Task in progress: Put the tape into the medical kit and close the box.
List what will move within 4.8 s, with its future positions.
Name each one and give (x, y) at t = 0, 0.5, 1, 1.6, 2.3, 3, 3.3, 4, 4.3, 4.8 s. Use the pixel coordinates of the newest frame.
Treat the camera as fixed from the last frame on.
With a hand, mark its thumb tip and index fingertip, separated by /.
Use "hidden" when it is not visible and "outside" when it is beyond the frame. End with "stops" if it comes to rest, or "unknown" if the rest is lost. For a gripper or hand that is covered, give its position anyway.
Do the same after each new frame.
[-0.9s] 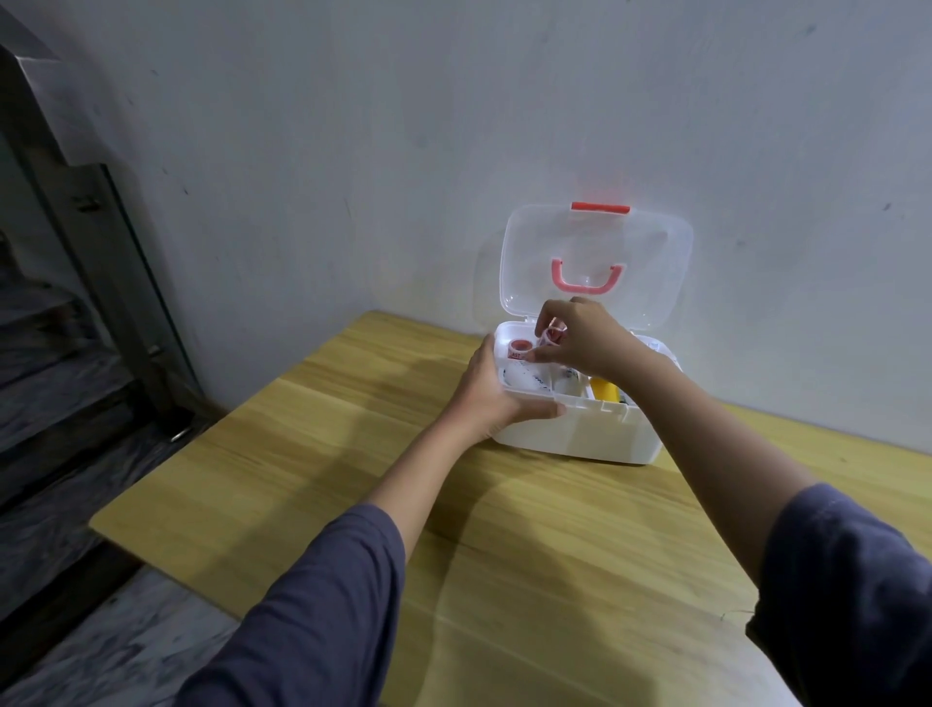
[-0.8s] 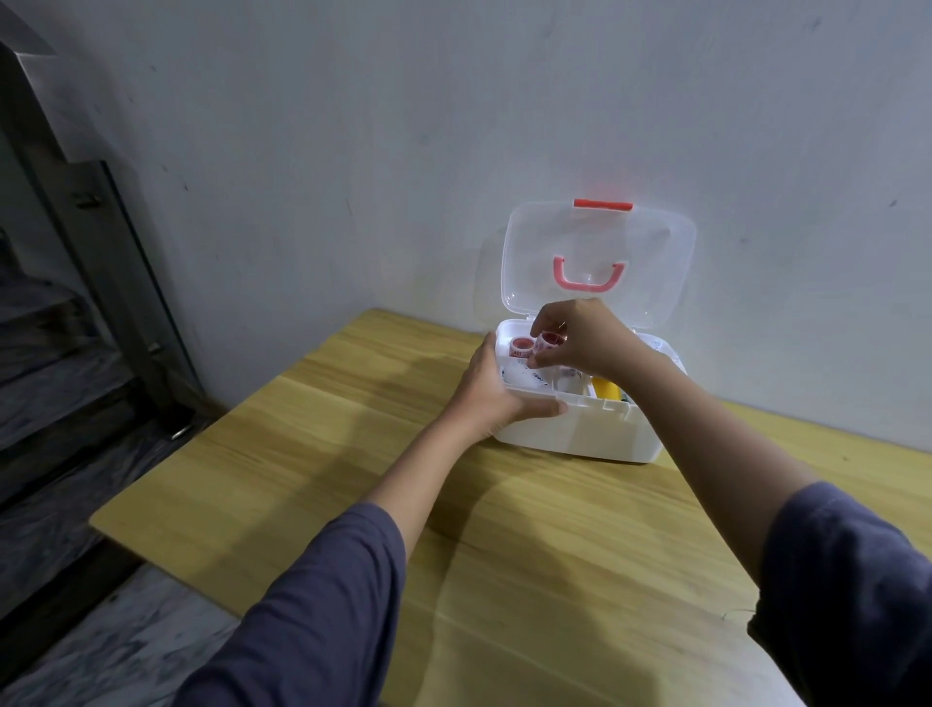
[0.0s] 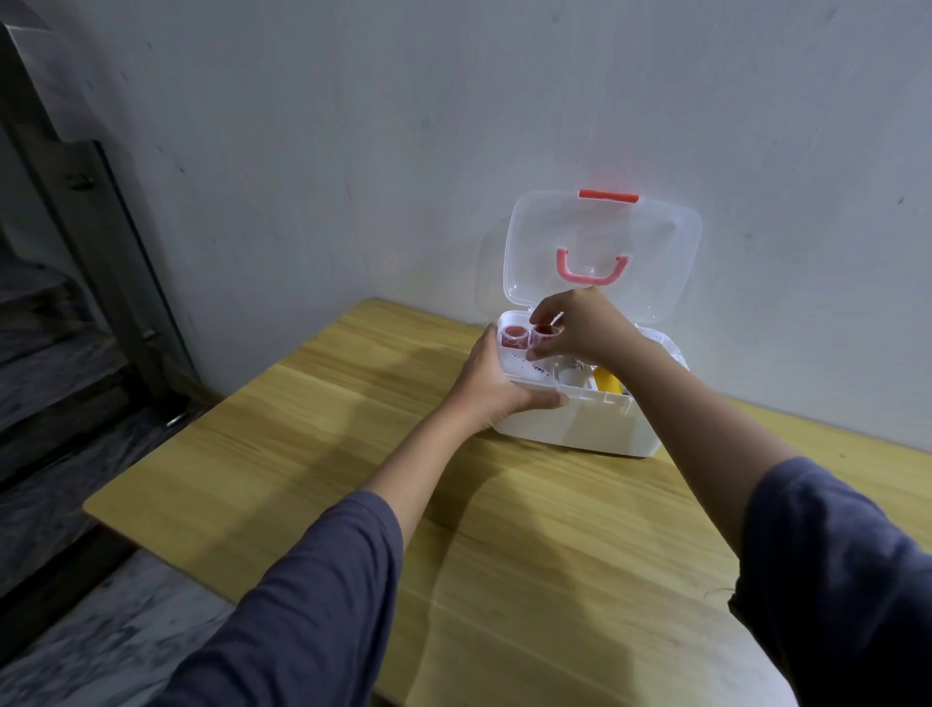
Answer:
small red and white tape roll: (546, 335) (526, 343) (524, 348) (546, 326) stops
white medical kit with clear lid and red latch: (587, 379) (577, 383) (577, 382) (583, 394) (566, 400) (546, 352) (569, 353) (587, 369) (595, 373) (588, 400)
left hand: (569, 402)/(519, 329) (560, 404)/(515, 338) (559, 408)/(513, 343) (568, 423)/(522, 352) (542, 435)/(508, 366) (528, 377)/(486, 317) (547, 379)/(500, 313) (555, 398)/(518, 323) (569, 401)/(525, 324) (553, 428)/(515, 351)
right hand: (527, 362)/(533, 326) (521, 353)/(522, 337) (524, 349)/(528, 333) (562, 293)/(571, 279) (644, 252)/(645, 252) (606, 353)/(617, 330) (615, 330)/(627, 321) (610, 403)/(648, 336) (616, 406)/(656, 343) (615, 429)/(686, 362)

